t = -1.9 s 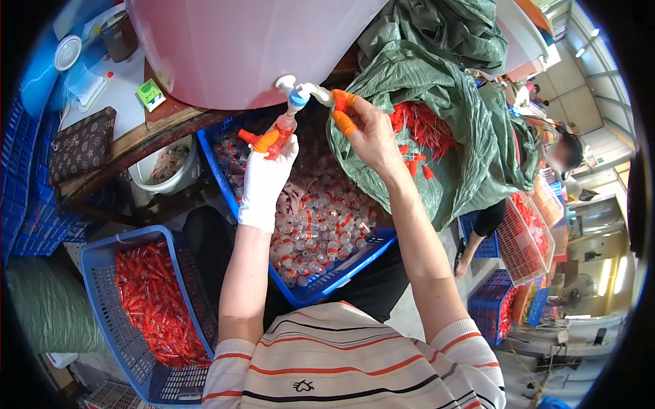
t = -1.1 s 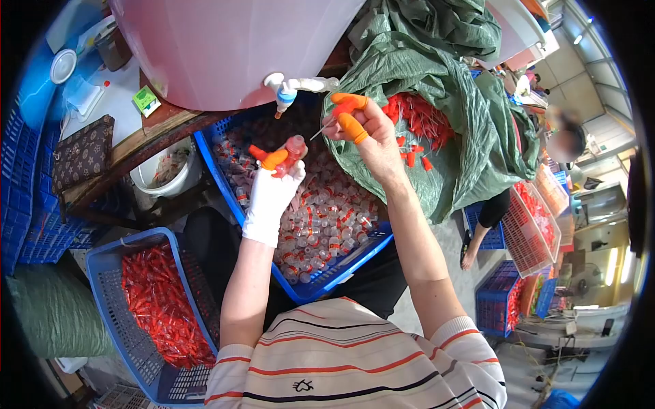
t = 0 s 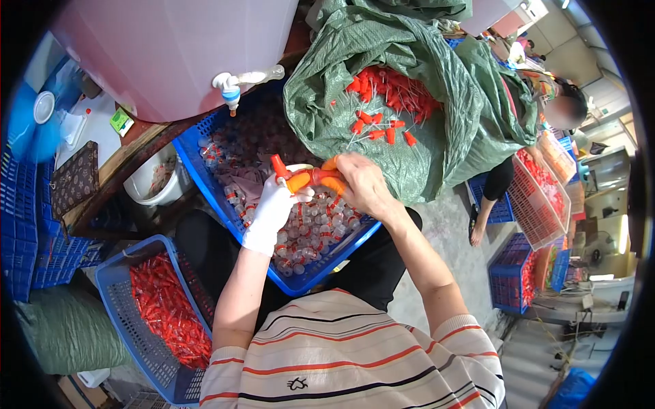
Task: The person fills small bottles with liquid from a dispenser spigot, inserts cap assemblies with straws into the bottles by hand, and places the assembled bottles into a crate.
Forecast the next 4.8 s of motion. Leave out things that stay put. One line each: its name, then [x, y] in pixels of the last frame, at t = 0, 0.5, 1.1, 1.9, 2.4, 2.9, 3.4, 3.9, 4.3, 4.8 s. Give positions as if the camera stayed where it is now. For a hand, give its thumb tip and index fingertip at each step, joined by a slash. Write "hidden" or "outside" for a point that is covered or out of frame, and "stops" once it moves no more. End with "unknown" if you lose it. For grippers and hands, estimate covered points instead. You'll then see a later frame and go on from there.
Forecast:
small bottle with red cap: [280, 169] [271, 191] hidden hidden hidden hidden hidden hidden hidden hidden
small clear bottle: [308, 178] [284, 179] hidden hidden hidden hidden hidden hidden hidden hidden
red cap with straw: [327, 176] [307, 175] hidden hidden hidden hidden hidden hidden hidden hidden
small clear bottle: hidden hidden hidden [234, 126] [240, 121] [237, 123] [236, 125] [259, 146] [277, 164] [301, 202]
red cap with straw: hidden hidden [380, 139] [321, 97] [278, 80] [283, 68] [292, 97] [284, 132] [294, 161] [312, 203]
left hand: [296, 173]/[307, 167] [291, 188]/[286, 166] [259, 221]/[257, 207] [223, 147]/[235, 126] [224, 134]/[233, 121] [218, 131]/[232, 116] [220, 132]/[233, 121] [256, 159]/[257, 142] [274, 168]/[279, 155] [299, 210]/[299, 197]
right hand: [326, 180]/[328, 166] [322, 177]/[313, 175] [376, 145]/[380, 133] [312, 107]/[311, 87] [275, 90]/[271, 71] [274, 76]/[287, 61] [283, 110]/[291, 90] [289, 138]/[283, 126] [292, 163]/[295, 153] [308, 206]/[310, 198]

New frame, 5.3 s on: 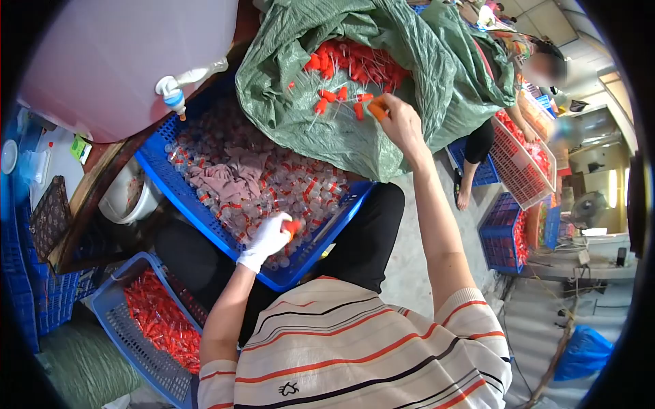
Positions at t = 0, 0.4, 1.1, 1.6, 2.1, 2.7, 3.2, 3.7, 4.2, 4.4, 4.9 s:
small clear bottle: [286, 229] [182, 163] [173, 148] [172, 147] [173, 150] [207, 165] [224, 169] [131, 242] hidden hidden hidden
red cap with straw: [295, 226] [167, 164] [158, 152] [157, 152] [158, 154] [194, 154] [217, 160] [129, 245] hidden hidden hidden
small clear bottle: hidden [201, 137] [194, 120] [192, 123] [192, 125] [234, 155] [243, 158] [142, 227] hidden hidden hidden
red cap with straw: hidden [357, 92] [216, 68] [215, 70] [224, 66] [246, 149] [260, 157] [155, 213] hidden hidden hidden
red cap with straw: hidden hidden hidden hidden hidden hidden hidden hidden [326, 109] [323, 138] [283, 111]
left hand: [286, 231]/[290, 222] [199, 160]/[198, 141] [189, 144]/[197, 125] [166, 144]/[185, 120] [167, 146]/[184, 123] [223, 162]/[230, 147] [231, 171]/[240, 148] [147, 230]/[138, 216] [265, 226]/[268, 211] [301, 241]/[302, 231] [210, 153]/[204, 136]
right hand: [372, 111]/[376, 105] [351, 102]/[358, 90] [211, 79]/[215, 58] [211, 81]/[219, 59] [216, 78]/[220, 53] [251, 155]/[249, 145] [257, 163]/[262, 149] [298, 119]/[289, 105] [319, 112]/[313, 100] [320, 125]/[307, 124] [280, 109]/[268, 99]

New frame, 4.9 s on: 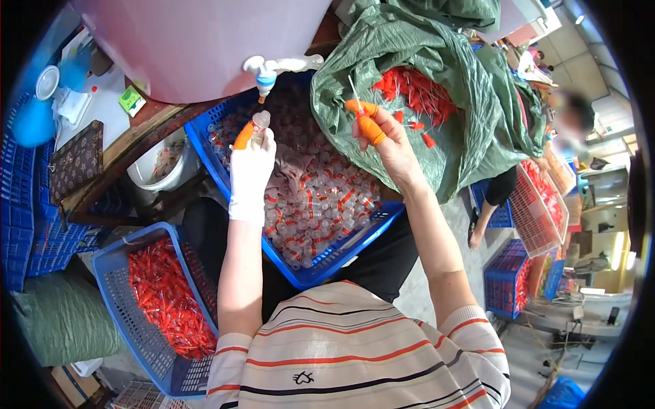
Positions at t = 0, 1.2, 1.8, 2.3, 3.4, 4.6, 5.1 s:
small clear bottle: [260, 125] [263, 108] [263, 121] [305, 163] hidden [249, 136] [248, 136]
red cap with straw: [363, 122] [319, 66] [323, 115] [322, 162] [329, 245] [232, 120] [232, 120]
left hand: [270, 142]/[268, 124] [242, 117]/[257, 102] [242, 131]/[257, 117] [303, 177]/[306, 157] [323, 248]/[321, 238] [246, 121]/[258, 107] [249, 121]/[258, 104]
right hand: [362, 120]/[351, 108] [311, 74]/[323, 57] [319, 124]/[324, 108] [321, 167]/[320, 158] [361, 201]/[361, 188] [308, 84]/[308, 69] [313, 75]/[316, 55]

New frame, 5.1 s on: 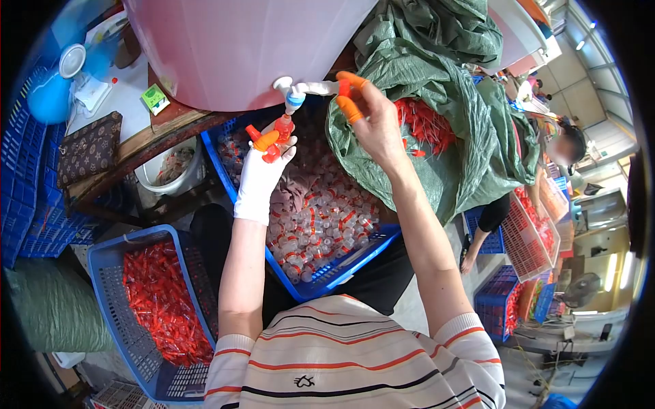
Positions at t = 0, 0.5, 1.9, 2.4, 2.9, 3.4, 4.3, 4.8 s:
small clear bottle: [267, 150] [267, 153] [349, 225] hidden hidden hidden hidden hidden
red cap with straw: [254, 133] [253, 136] [353, 219] hidden hidden hidden hidden hidden
small clear bottle: [283, 128] [282, 131] [367, 220] hidden hidden hidden hidden hidden
red cap with straw: [344, 89] [349, 94] [376, 225] hidden hidden hidden hidden hidden
small clear bottle: hidden hidden hidden hidden hidden [283, 159] [282, 127] [282, 128]
red cap with straw: hidden hidden [448, 169] [429, 155] [435, 182] [387, 150] [341, 91] [345, 93]
left hand: [270, 135]/[279, 121] [268, 138]/[280, 126] [356, 230]/[372, 215] [155, 299]/[140, 290] [346, 230]/[353, 217] [271, 164]/[276, 150] [262, 126]/[281, 120] [264, 125]/[285, 121]
right hand: [338, 101]/[342, 83] [343, 101]/[341, 87] [373, 230]/[365, 233] [422, 160]/[423, 153] [426, 185]/[429, 174] [375, 158]/[375, 143] [333, 100]/[341, 80] [335, 101]/[344, 88]

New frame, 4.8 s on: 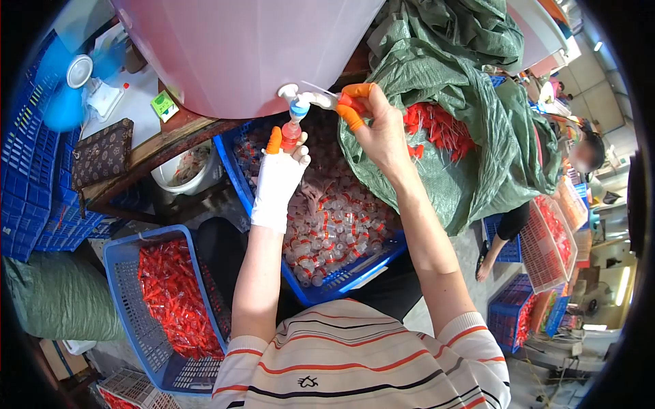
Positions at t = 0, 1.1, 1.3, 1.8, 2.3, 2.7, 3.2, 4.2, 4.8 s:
small clear bottle: [291, 135] [320, 179] [327, 195] [328, 218] [306, 200] [288, 185] [271, 157] [275, 157] [304, 180]
red cap with straw: [350, 102] [346, 176] [341, 196] [344, 222] [335, 261] [278, 174] [253, 146] [256, 147] [289, 172]
small clear bottle: hidden hidden hidden hidden hidden [309, 167] [288, 132] [290, 135] [326, 175]
red cap with straw: hidden hidden hidden hidden hidden [416, 147] [364, 99] [345, 104] [341, 168]
left hand: [272, 133]/[294, 128] [306, 178]/[317, 175] [318, 194]/[324, 183] [330, 231]/[339, 219] [325, 265]/[321, 260] [290, 175]/[300, 161] [268, 144]/[283, 131] [271, 141]/[286, 129] [308, 176]/[320, 168]
right hand: [342, 110]/[351, 95] [346, 180]/[347, 170] [342, 202]/[341, 190] [344, 222]/[341, 213] [406, 194]/[405, 182] [413, 153]/[418, 144] [359, 115]/[362, 93] [347, 118]/[347, 101] [339, 174]/[328, 162]

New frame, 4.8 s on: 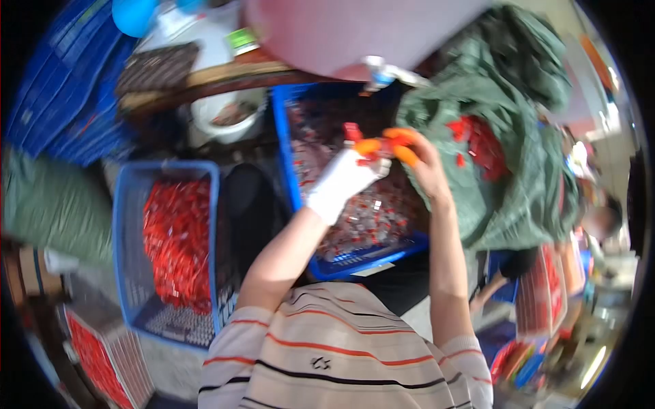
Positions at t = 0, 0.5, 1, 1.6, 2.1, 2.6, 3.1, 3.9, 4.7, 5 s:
small clear bottle: [359, 146] [364, 168] [373, 184] hidden hidden hidden hidden hidden hidden hidden
red cap with straw: [352, 132] [369, 154] [376, 178] hidden hidden hidden hidden hidden hidden hidden
small clear bottle: [381, 148] [383, 180] [387, 187] hidden hidden hidden hidden hidden hidden hidden
red cap with straw: [399, 143] [395, 185] [403, 185] hidden hidden hidden hidden hidden hidden hidden
small clear bottle: hidden hidden hidden hidden [359, 197] [354, 100] [358, 101] [356, 105] [390, 167] [395, 169]
red cap with straw: hidden hidden hidden hidden [469, 164] [456, 118] [415, 90] [429, 90] [416, 159] [416, 166]
left hand: [363, 144]/[377, 140] [374, 170]/[384, 169] [381, 188]/[386, 171] [339, 210]/[335, 205] [356, 199]/[365, 196] [352, 119]/[354, 104] [340, 104]/[354, 97] [348, 118]/[353, 104] [393, 184]/[399, 163] [393, 181]/[399, 164]
right hand: [396, 148]/[389, 134] [398, 187]/[401, 183] [399, 189]/[391, 184] [460, 179]/[455, 170] [463, 163]/[470, 160] [447, 125]/[455, 111] [410, 99]/[412, 84] [421, 97]/[426, 80] [408, 169]/[409, 158] [413, 176]/[424, 151]

